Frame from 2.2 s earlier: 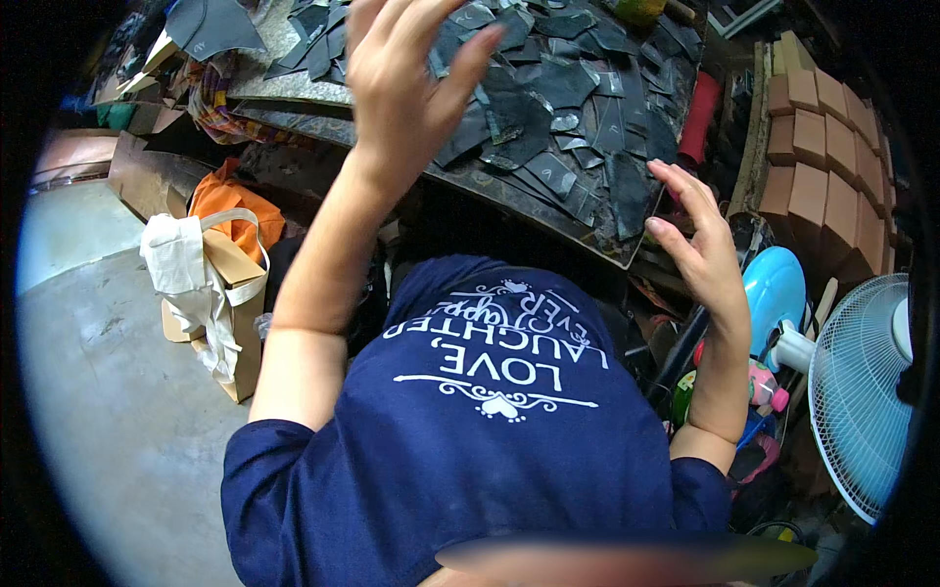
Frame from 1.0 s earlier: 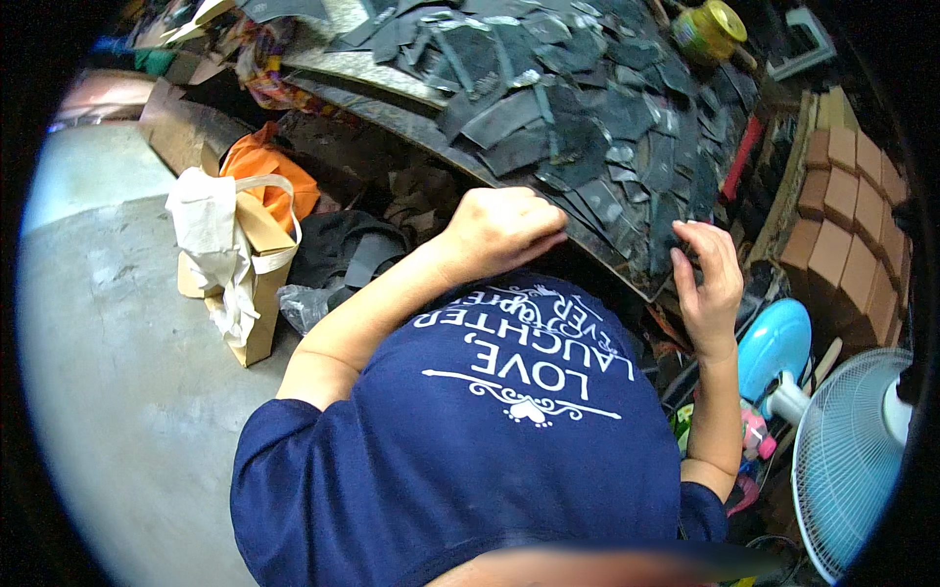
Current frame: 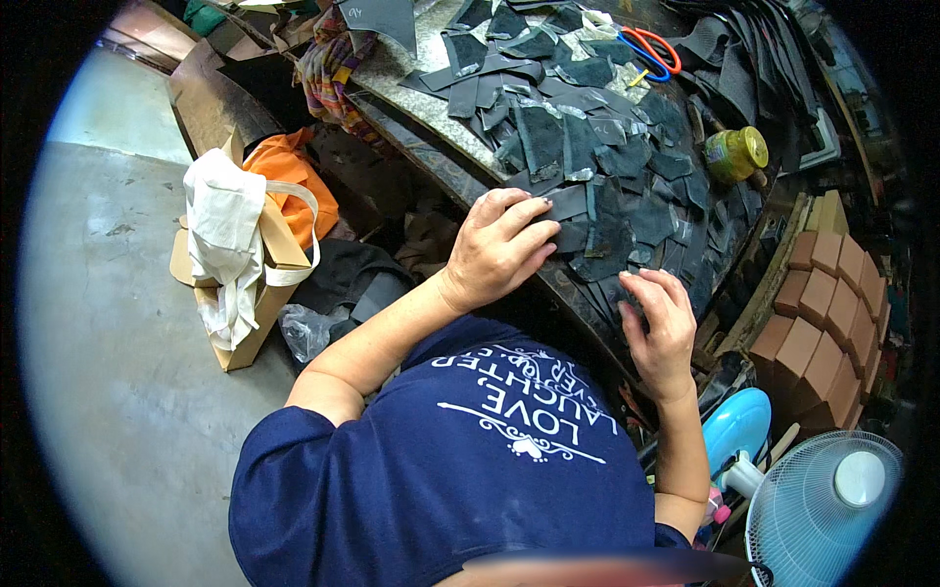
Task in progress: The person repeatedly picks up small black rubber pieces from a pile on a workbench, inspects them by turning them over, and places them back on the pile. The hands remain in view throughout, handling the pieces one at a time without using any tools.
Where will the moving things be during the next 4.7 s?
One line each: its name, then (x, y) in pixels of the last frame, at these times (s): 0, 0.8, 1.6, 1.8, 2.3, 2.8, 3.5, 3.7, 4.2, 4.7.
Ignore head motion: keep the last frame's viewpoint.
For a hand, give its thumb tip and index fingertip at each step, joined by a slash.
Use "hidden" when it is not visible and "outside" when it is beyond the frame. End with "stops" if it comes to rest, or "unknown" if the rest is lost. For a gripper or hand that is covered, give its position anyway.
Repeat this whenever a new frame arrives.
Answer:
small black rubber piece: (701, 291) (701, 291) (701, 291) (701, 291) (700, 295) (716, 304) (678, 296) (630, 308) (608, 298) (611, 288)
left hand: (543, 248)/(554, 225) (546, 237)/(563, 219) (534, 230)/(556, 214) (533, 231)/(555, 214) (532, 228)/(556, 213) (531, 226)/(554, 210) (530, 244)/(549, 225) (599, 332)/(617, 259) (593, 308)/(592, 285) (590, 299)/(586, 279)
right hand: (626, 305)/(627, 276) (622, 287)/(609, 265) (695, 329)/(709, 290) (699, 327)/(703, 290) (698, 316)/(711, 289) (735, 307)/(765, 282) (689, 300)/(727, 254) (645, 319)/(690, 249) (617, 300)/(656, 240) (625, 292)/(678, 220)

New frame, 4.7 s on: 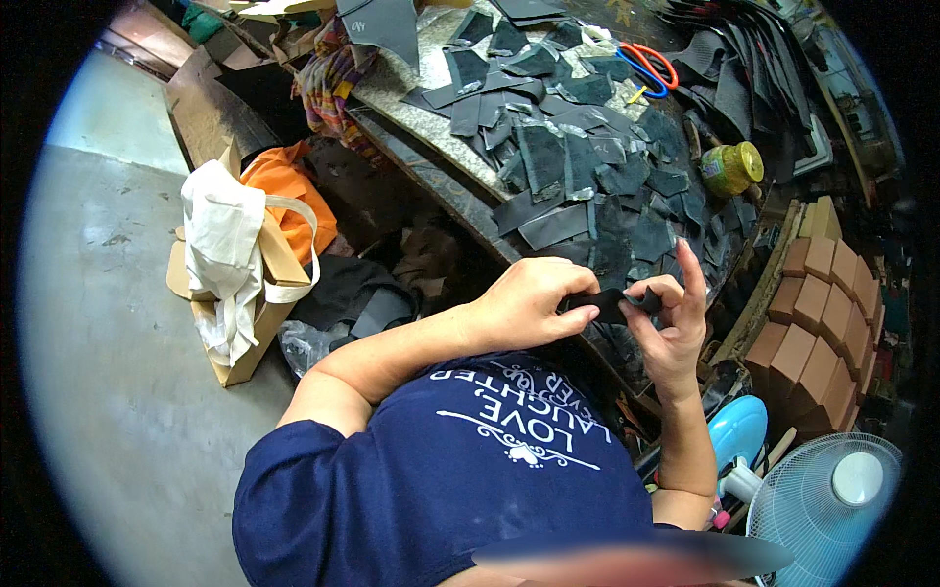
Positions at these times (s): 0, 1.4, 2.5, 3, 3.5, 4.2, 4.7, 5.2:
small black rubber piece: (611, 305) (734, 326) (691, 311) stops
tapered black rubber piece: (660, 344) (660, 344) (660, 344) (658, 343) (673, 350) (680, 365) (648, 364) (648, 362)
left hand: (590, 316)/(586, 296) (534, 271)/(534, 258) (557, 293)/(560, 283) (566, 312)/(573, 304) (591, 327)/(600, 316) (585, 328)/(592, 319) (572, 324)/(582, 318) (542, 237)/(538, 229)
right hand: (624, 308)/(677, 238) (738, 337)/(793, 300) (690, 315)/(741, 280) (652, 379)/(660, 334) (697, 356)/(728, 319) (690, 369)/(725, 317) (652, 360)/(691, 312) (650, 355)/(700, 313)

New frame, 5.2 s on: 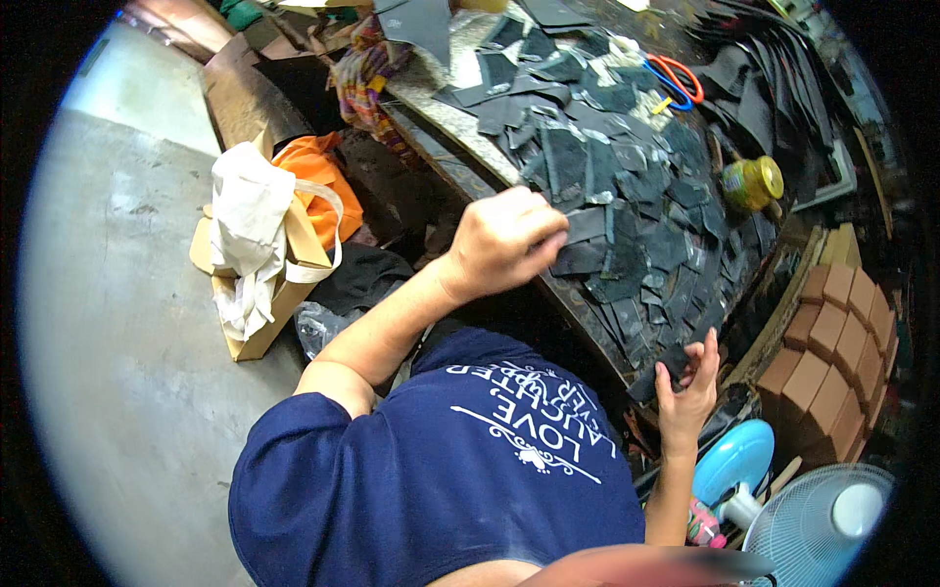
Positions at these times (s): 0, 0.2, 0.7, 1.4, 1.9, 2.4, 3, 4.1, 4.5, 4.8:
curved black rubber piece: hidden hidden hidden (716, 220) (716, 220) (716, 220) (728, 223) (664, 303) (743, 212) (729, 210)
curved black rubber piece: hidden hidden hidden hidden hidden hidden hidden (613, 230) (566, 230) (569, 250)
left hand: (560, 238)/(557, 229) (503, 145)/(497, 136) (509, 122)/(504, 112) (510, 137)/(495, 103) (495, 134)/(485, 108) (494, 132)/(486, 108) (497, 133)/(490, 110) (637, 242)/(648, 256) (562, 229)/(573, 223) (567, 253)/(575, 235)
right hand: (661, 367)/(713, 327) (662, 367)/(713, 324) (659, 373)/(711, 325) (729, 325)/(770, 290) (771, 250)/(806, 232) (727, 256)/(764, 218) (742, 226)/(775, 198) (696, 310)/(743, 249) (757, 222)/(787, 195) (738, 201)/(762, 169)

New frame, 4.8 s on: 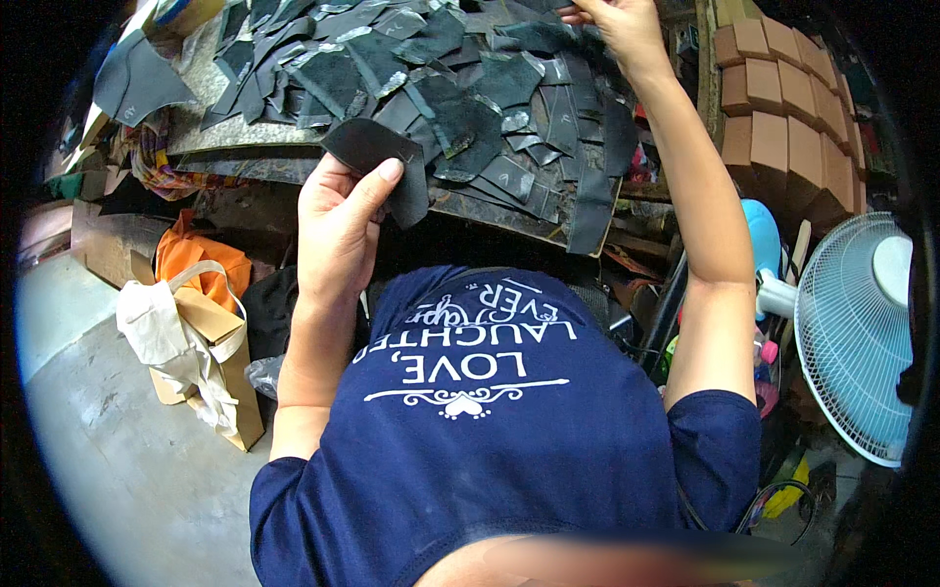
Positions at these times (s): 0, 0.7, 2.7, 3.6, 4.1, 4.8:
curved black rubber piece: (382, 161) (516, 175) (615, 16) stops
black rubber piece with white mark: (536, 37) (536, 37) (536, 37) (540, 59) (505, 200) (675, 90)
left hand: (388, 164)/(390, 139) (527, 181)/(513, 120) (491, 160)/(494, 140) (483, 139)/(474, 113) (483, 167)/(487, 147) (559, 117)/(578, 105)
right hand: outside (546, 151)/(541, 67) (558, 60)/outside (564, 42)/outside (511, 174)/(505, 87) (686, 91)/(681, 70)

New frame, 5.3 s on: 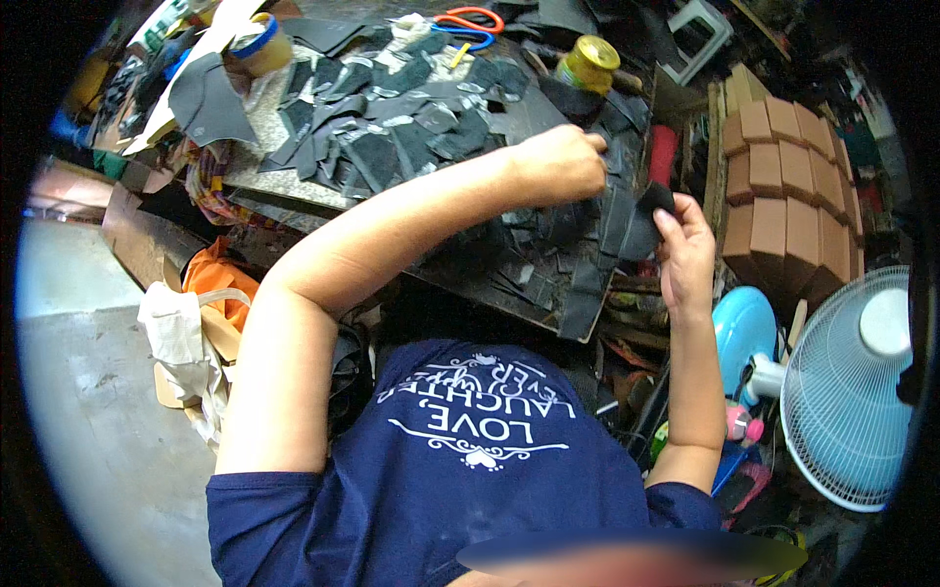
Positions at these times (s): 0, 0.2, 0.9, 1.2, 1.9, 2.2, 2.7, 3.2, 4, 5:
curved black rubber piece: (617, 139) (616, 155) (569, 169) (550, 169) (541, 182) (542, 181) (541, 183) (551, 190) (532, 180) (566, 31)
black rubber piece with white mark: (648, 220) (625, 237) (628, 245) (599, 241) (565, 265) (566, 263) (565, 263) (563, 268) (558, 266) (608, 115)
left hand: (572, 187)/(571, 182) (591, 184)/(586, 179) (582, 153)/(582, 150) (553, 182)/(561, 165) (541, 188)/(555, 172) (543, 191)/(555, 174) (542, 191)/(556, 174) (553, 220)/(554, 176) (547, 220)/(551, 182) (587, 71)/(586, 24)
right hand: (655, 211)/(655, 196) (629, 218)/(628, 213) (632, 209)/(629, 202) (614, 210)/(623, 206) (566, 223)/(577, 224) (565, 221)/(576, 222) (565, 222)/(576, 222) (563, 224)/(576, 222) (552, 215)/(557, 222) (620, 117)/(628, 94)

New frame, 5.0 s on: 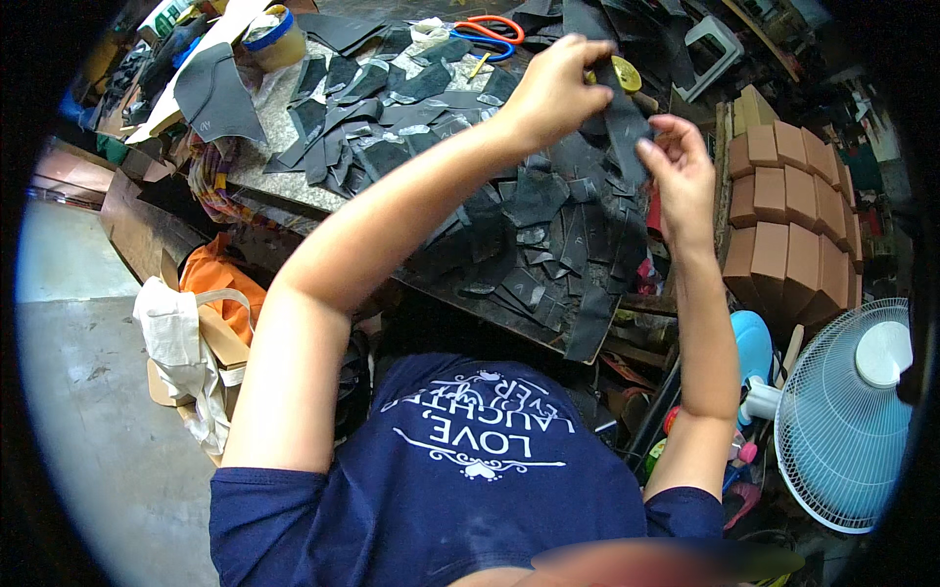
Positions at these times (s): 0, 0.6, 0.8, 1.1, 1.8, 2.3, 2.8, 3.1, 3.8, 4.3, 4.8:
black rubber piece with white mark: (629, 139) (634, 109) (635, 99) (630, 88) stops
wide black rubber piece: (509, 90) (509, 90) (509, 90) (509, 90) (517, 107) (563, 149) (555, 196) (627, 209) (635, 317) (627, 244) (607, 240)
left hand: (609, 92)/(612, 44) (597, 60)/(585, 24) (552, 62)/(553, 24) (415, 113)/(418, 87) (423, 171)/(431, 154) (460, 174)/(467, 154) (539, 204)/(540, 174) (562, 239)/(563, 203) (615, 349)/(602, 330) (576, 353)/(547, 341) (552, 283)/(565, 250)
right hand: (639, 142)/(648, 118) (643, 107)/(656, 93) (650, 118)/(666, 104) (612, 140)/(617, 124) (558, 130)/(538, 85) (603, 127)/(606, 93) (583, 177)/(587, 118) (644, 191)/(664, 136) (653, 303)/(675, 234) (640, 232)/(654, 179) (596, 206)/(603, 149)

